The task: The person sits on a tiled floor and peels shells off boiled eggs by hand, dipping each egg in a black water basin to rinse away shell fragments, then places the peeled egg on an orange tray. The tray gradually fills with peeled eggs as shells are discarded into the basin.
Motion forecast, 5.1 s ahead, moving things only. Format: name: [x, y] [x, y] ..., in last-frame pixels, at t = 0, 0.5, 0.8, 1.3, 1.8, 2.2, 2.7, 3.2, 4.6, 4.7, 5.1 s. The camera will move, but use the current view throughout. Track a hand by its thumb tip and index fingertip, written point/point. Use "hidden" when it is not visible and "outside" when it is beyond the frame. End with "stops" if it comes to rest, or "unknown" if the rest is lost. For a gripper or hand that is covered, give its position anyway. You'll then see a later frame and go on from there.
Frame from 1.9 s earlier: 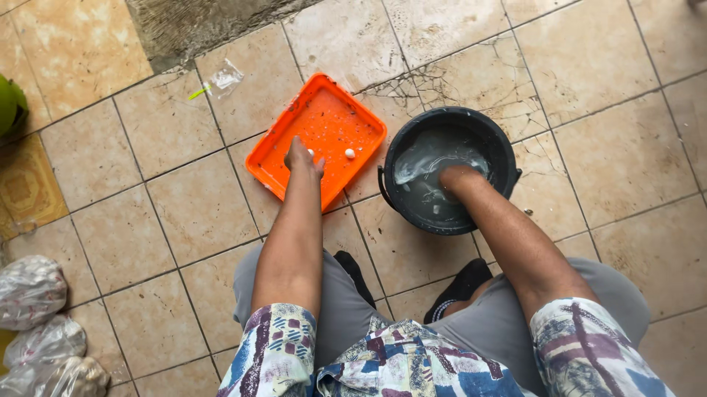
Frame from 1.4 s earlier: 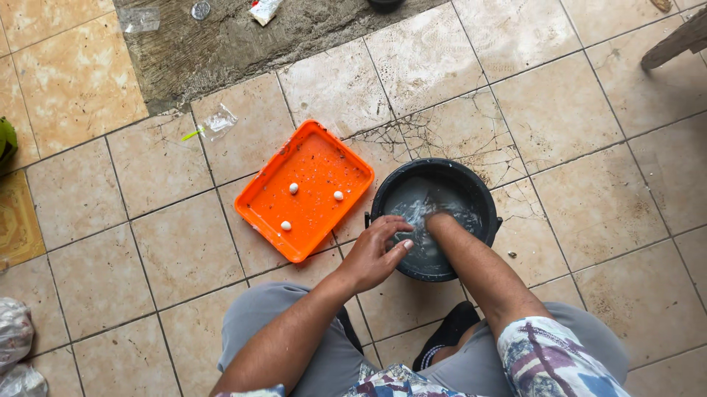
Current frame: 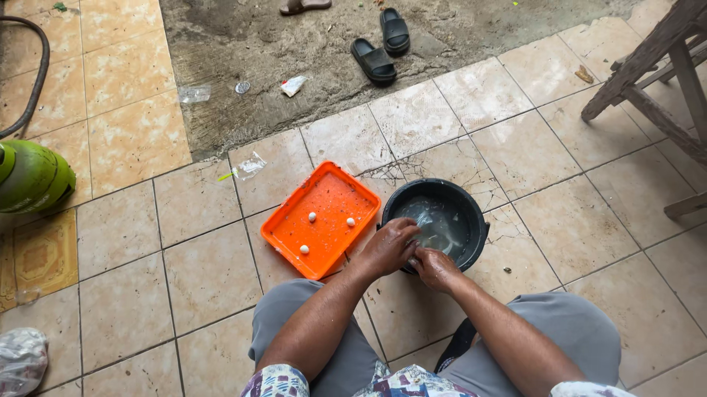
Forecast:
left hand: [415, 243]/[418, 230] [415, 235]/[416, 221] [421, 239]/[422, 226] [424, 243]/[427, 229] [421, 241]/[424, 228] [417, 239]/[422, 226] [418, 235]/[421, 220] [428, 228]/[431, 218] stops
right hand: [411, 259]/[415, 255] [414, 262]/[412, 257] [409, 264]/[409, 261] [419, 253]/[418, 252] [409, 260]/[413, 264] [407, 257]/[408, 257] [412, 263]/[410, 262] [434, 222]/[430, 219] [438, 225]/[437, 221] [436, 226]/[436, 222] [445, 222]/[445, 215]

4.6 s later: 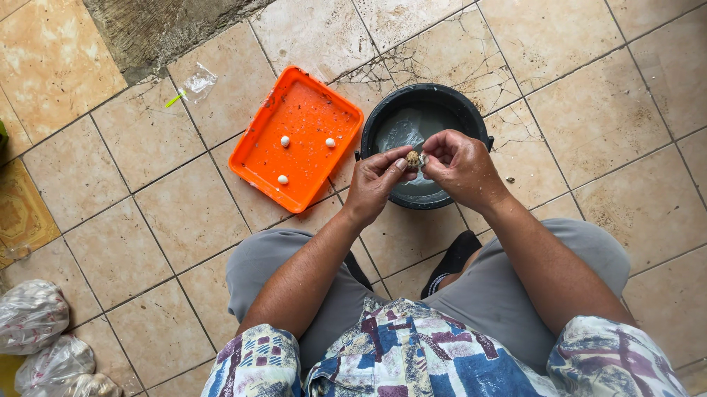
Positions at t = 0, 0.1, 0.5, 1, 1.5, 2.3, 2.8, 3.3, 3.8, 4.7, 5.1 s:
small speckled quail egg: [413, 160] [412, 159] [414, 161] [416, 167] [415, 167] [418, 168] [420, 171] [423, 173] [418, 169] [416, 164] [416, 164]
left hand: [406, 164]/[414, 148] [408, 165]/[414, 147] [410, 167]/[415, 148] [417, 177]/[419, 158] [409, 170]/[418, 155] [416, 174]/[422, 161] [419, 177]/[425, 163] [421, 180]/[427, 167] [408, 170]/[420, 155] [408, 169]/[413, 157] [410, 170]/[413, 158]
right hand: [425, 158]/[424, 153] [423, 160]/[422, 154] [433, 158]/[433, 148] [424, 166]/[427, 160] [426, 170]/[427, 165] [427, 167]/[429, 162] [430, 172]/[430, 164] [433, 169]/[429, 164] [430, 166]/[430, 160] stops

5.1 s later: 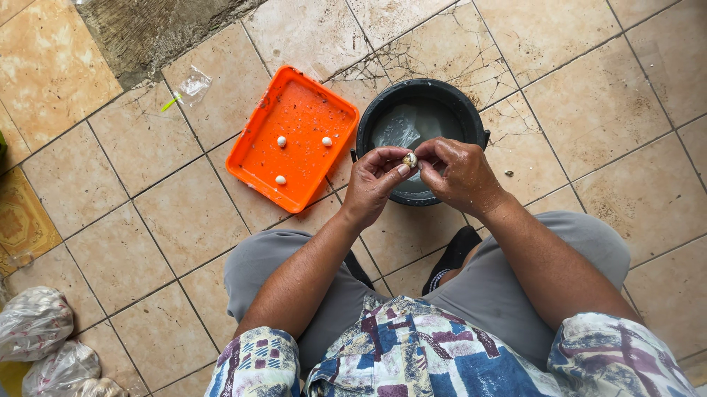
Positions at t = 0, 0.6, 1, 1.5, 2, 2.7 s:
left hand: [405, 167]/[408, 154] [405, 167]/[406, 155] [397, 160]/[407, 153] [397, 162]/[405, 151] [402, 165]/[410, 156] [392, 158]/[403, 151]
right hand: [420, 163]/[419, 155] [420, 160]/[420, 153] [421, 160]/[421, 156] [418, 163]/[418, 153] [424, 163]/[425, 157] [433, 148]/[432, 144]

